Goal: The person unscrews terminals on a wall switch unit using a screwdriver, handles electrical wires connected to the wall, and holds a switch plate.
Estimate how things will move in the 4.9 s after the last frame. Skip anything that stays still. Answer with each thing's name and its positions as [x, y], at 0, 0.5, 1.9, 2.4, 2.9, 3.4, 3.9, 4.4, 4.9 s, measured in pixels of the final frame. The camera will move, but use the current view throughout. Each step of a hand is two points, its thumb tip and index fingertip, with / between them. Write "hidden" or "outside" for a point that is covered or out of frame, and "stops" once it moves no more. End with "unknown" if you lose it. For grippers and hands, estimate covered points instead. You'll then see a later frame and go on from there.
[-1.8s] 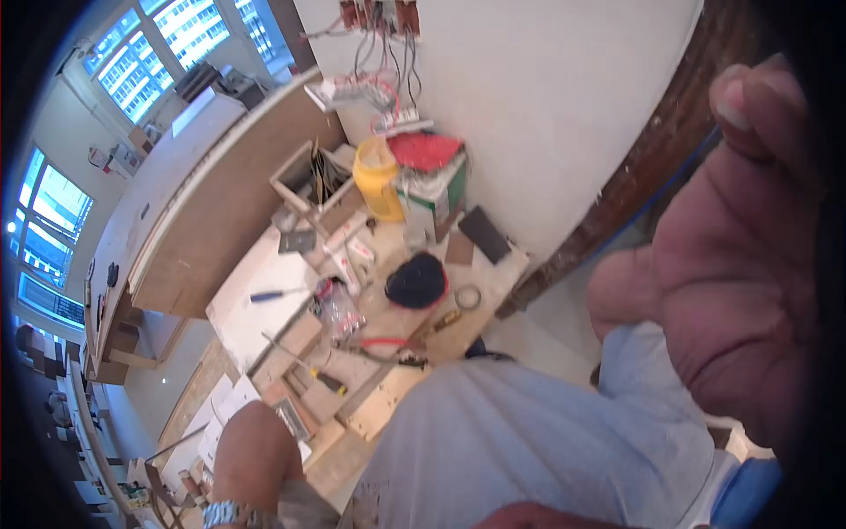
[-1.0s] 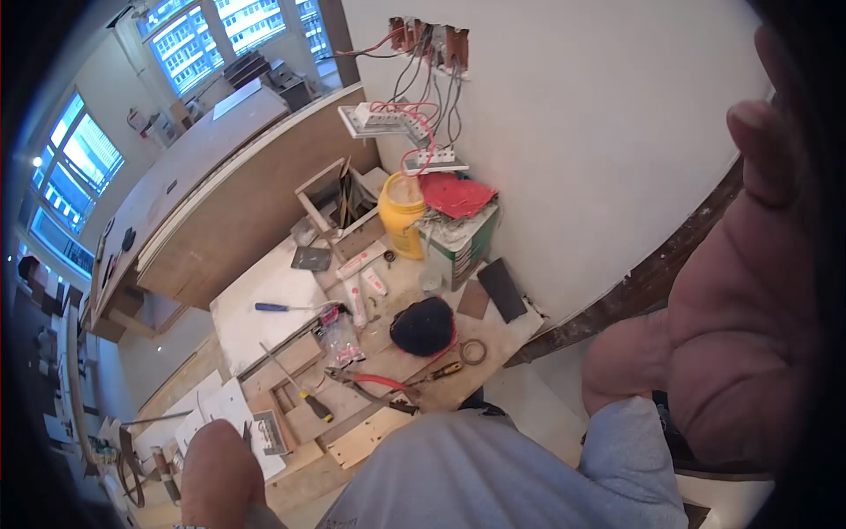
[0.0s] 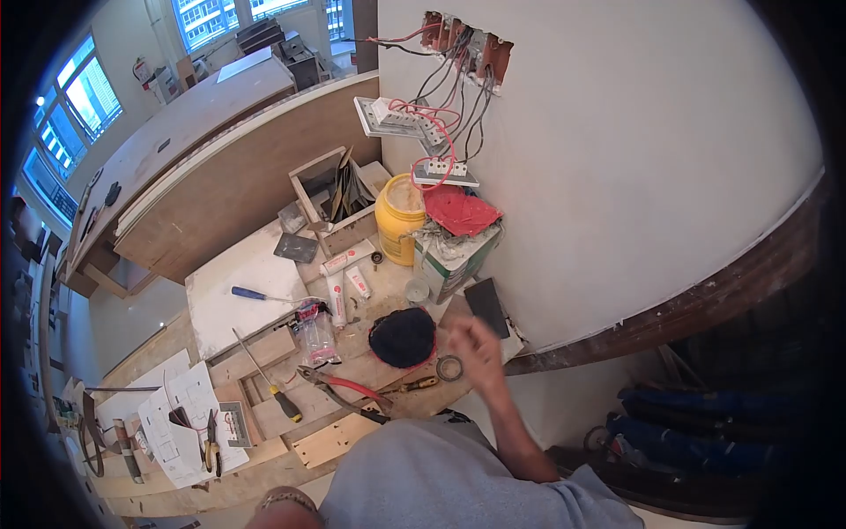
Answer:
left hand: outside [399, 377]/[401, 360] [396, 418]/[395, 409] [401, 419]/[401, 410] [392, 411]/[394, 402] [404, 409]/[402, 400] [374, 412]/[374, 407] [379, 409]/[378, 399] [386, 408]/[386, 398]
right hand: [445, 347]/[439, 342] [454, 321]/[449, 312] unknown

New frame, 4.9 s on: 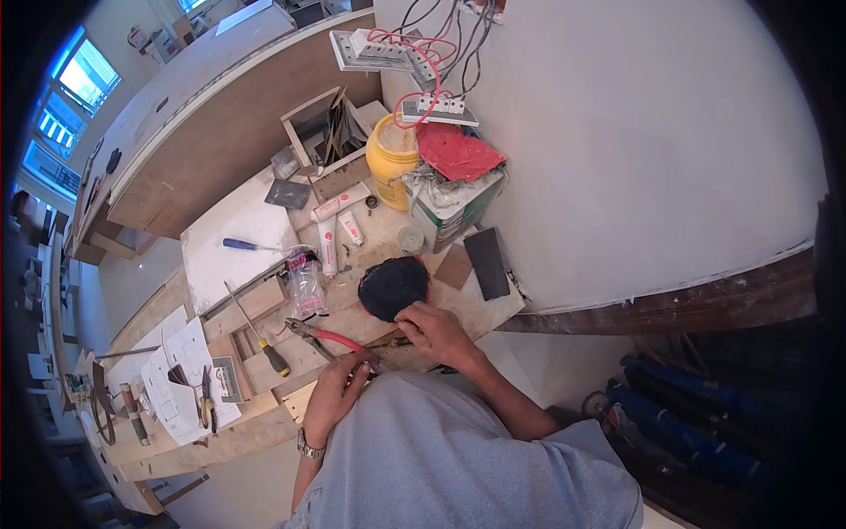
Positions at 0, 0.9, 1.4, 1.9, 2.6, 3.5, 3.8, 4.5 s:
long screwdriver with yellow and black handle: [259, 339] [259, 339] [259, 339] [279, 341] [480, 289] [520, 248] [511, 234] [496, 208]
left hand: [367, 369]/[369, 357] [338, 384]/[340, 378] [282, 371]/[272, 374] [300, 373]/[301, 375] [378, 260]/[373, 238] [419, 121]/[401, 100] [422, 121]/[394, 103] [421, 122]/[389, 99]
right hand: [404, 323]/[403, 318] [383, 344]/[382, 336] [343, 374]/[344, 365] [343, 359]/[344, 350] [462, 330]/[467, 312] [538, 294]/[538, 274] [531, 275]/[533, 254] [520, 249]/[522, 229]

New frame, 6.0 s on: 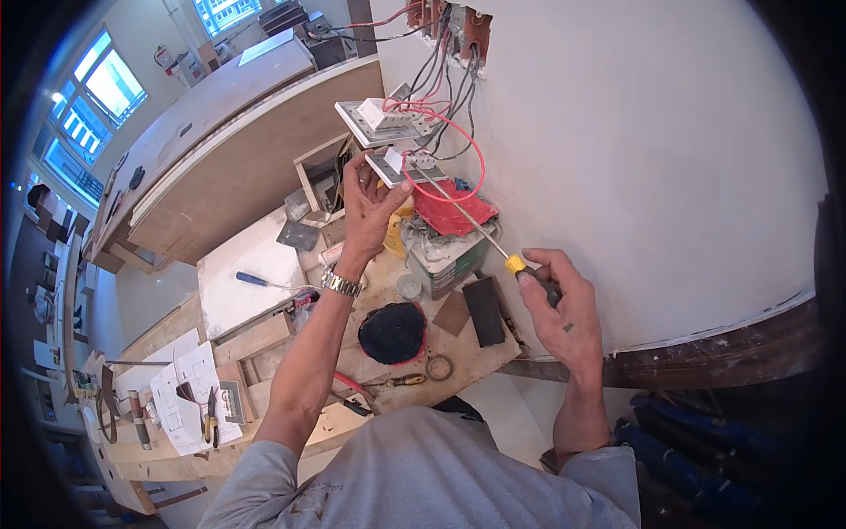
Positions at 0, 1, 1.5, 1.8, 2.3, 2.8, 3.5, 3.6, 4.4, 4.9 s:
long screwdriver with yellow and black handle: [497, 247] [506, 237] [508, 238] [511, 239] [509, 242] [529, 248] [513, 245] [514, 243] [510, 244] [515, 237]
left hand: [409, 187]/[377, 151] [405, 185]/[372, 155] [407, 186]/[379, 162] [377, 170]/[383, 161] [393, 181]/[382, 161] [393, 181]/[385, 163] [399, 186]/[387, 164] [400, 187]/[385, 164] [405, 189]/[383, 164] [410, 191]/[375, 160]
right hand: [529, 278]/[528, 265] [544, 269]/[542, 239] [541, 279]/[547, 248] [543, 276]/[554, 247] [542, 278]/[548, 257] [558, 289]/[571, 270] [550, 274]/[548, 269] [557, 269]/[547, 270] [545, 277]/[545, 266] [549, 280]/[544, 255]

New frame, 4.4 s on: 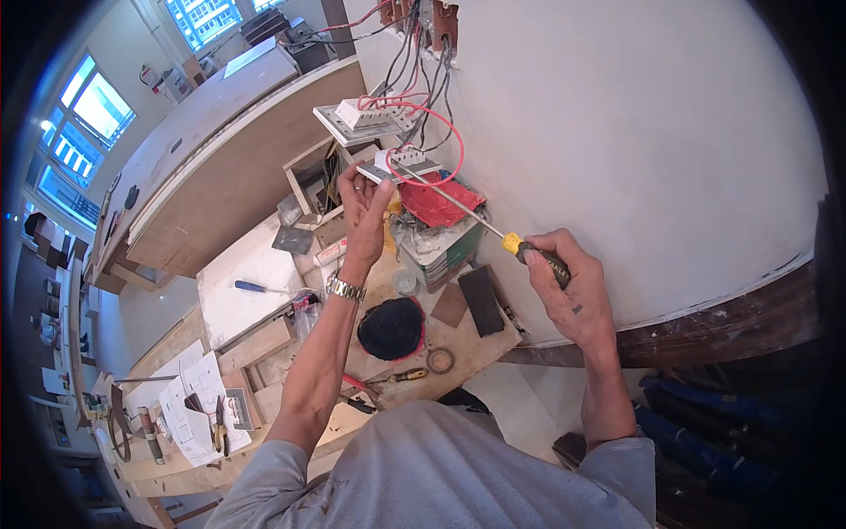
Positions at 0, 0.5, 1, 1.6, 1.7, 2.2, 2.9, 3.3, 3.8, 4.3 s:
long screwdriver with yellow and black handle: [493, 229] [496, 220] [489, 222] [483, 221] [481, 221] [483, 224] [503, 233] [511, 265] [387, 125] [425, 93]
small white switch plate: [398, 165] [388, 166] [377, 163] [383, 165] [384, 165] [390, 165] [395, 167] [403, 168] [384, 174] [391, 170]
looped red wire: [461, 142] [461, 142] [461, 142] [461, 142] [461, 142] [461, 142] [461, 142] [461, 142] [454, 113] [476, 95]
left hand: [388, 184]/[366, 161] [393, 186]/[358, 158] [384, 182]/[348, 150] [389, 186]/[354, 156] [391, 186]/[356, 157] [394, 186]/[360, 157] [397, 187]/[364, 161] [400, 190]/[371, 166] [402, 193]/[364, 169] [401, 193]/[363, 166]
right hand: [531, 259]/[531, 249] [535, 261]/[525, 236] [521, 253]/[519, 238] [523, 258]/[523, 231] [524, 259]/[520, 233] [525, 256]/[528, 231] [552, 269]/[549, 246] [478, 297]/[487, 288] [393, 157]/[406, 147] [413, 128]/[423, 129]

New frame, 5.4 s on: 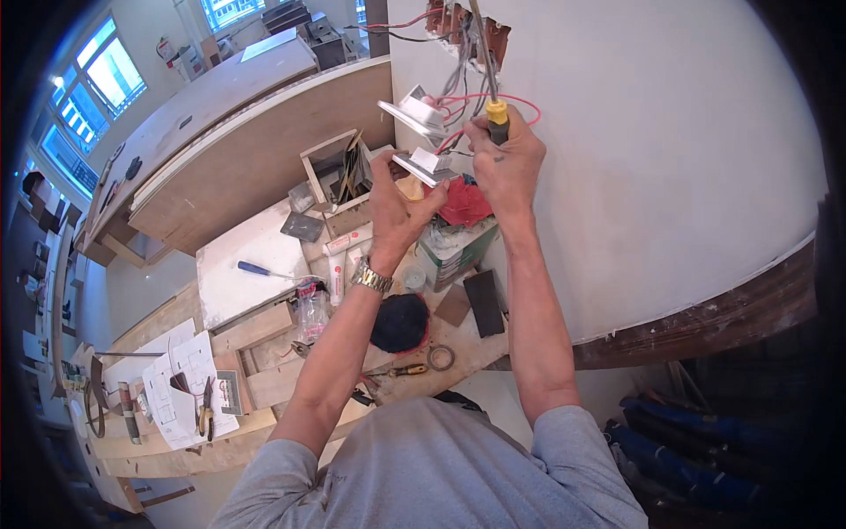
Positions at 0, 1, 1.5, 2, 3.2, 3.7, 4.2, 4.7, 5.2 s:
long screwdriver with yellow and black handle: [492, 87] [521, 128] [519, 292] [507, 259] [528, 218] [539, 252] [546, 209] [481, 91] [471, 94]
small white switch plate: [424, 165] [436, 169] [443, 169] [447, 170] [433, 167] [437, 168] [457, 175] [446, 175] [442, 177]
looped red wire: [535, 108] [502, 121] [502, 121] [502, 121] [502, 121] [502, 121] [502, 121] [511, 96] [501, 99]
left hand: [445, 183]/[400, 157] [435, 179]/[410, 165] [411, 170]/[409, 164] [414, 168]/[413, 166] [413, 166]/[404, 159] [413, 166]/[405, 159] [425, 174]/[416, 173] [420, 173]/[409, 172] [433, 177]/[416, 171]
right hand: [466, 130]/[478, 124] [501, 161]/[520, 150] [538, 321]/[538, 315] [525, 291]/[531, 282] [565, 246]/[573, 232] [567, 284]/[574, 265] [483, 247]/[491, 232] [462, 131]/[466, 124] [461, 133]/[464, 122]

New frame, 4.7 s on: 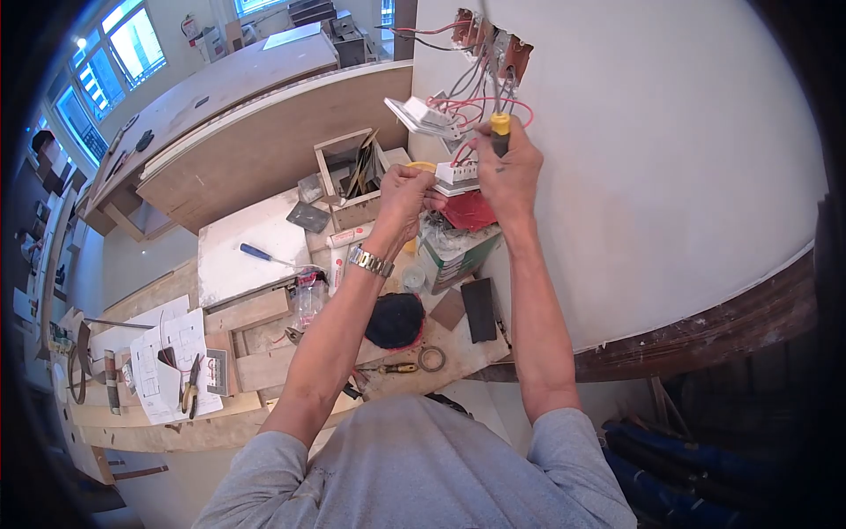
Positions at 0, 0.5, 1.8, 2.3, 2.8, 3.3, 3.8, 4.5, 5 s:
long screwdriver with yellow and black handle: [500, 103] [491, 105] [500, 176] [506, 235] [503, 256] [492, 225] [493, 218] [510, 202] [507, 202]
looped red wire: [529, 110] [519, 111] [528, 153] [542, 148] stops
left hand: [433, 175]/[422, 173] [445, 180]/[430, 173] [408, 144]/[379, 94] [417, 127]/[399, 83] [412, 122]/[403, 89] stops
right hand: [478, 138]/[482, 131] [477, 140]/[481, 130] [461, 205]/[466, 194] [501, 263]/[506, 255] [515, 290]/[518, 276] [502, 254]/[507, 239] [514, 241]/[501, 242] [530, 232]/[528, 217] [523, 238]/[528, 220]

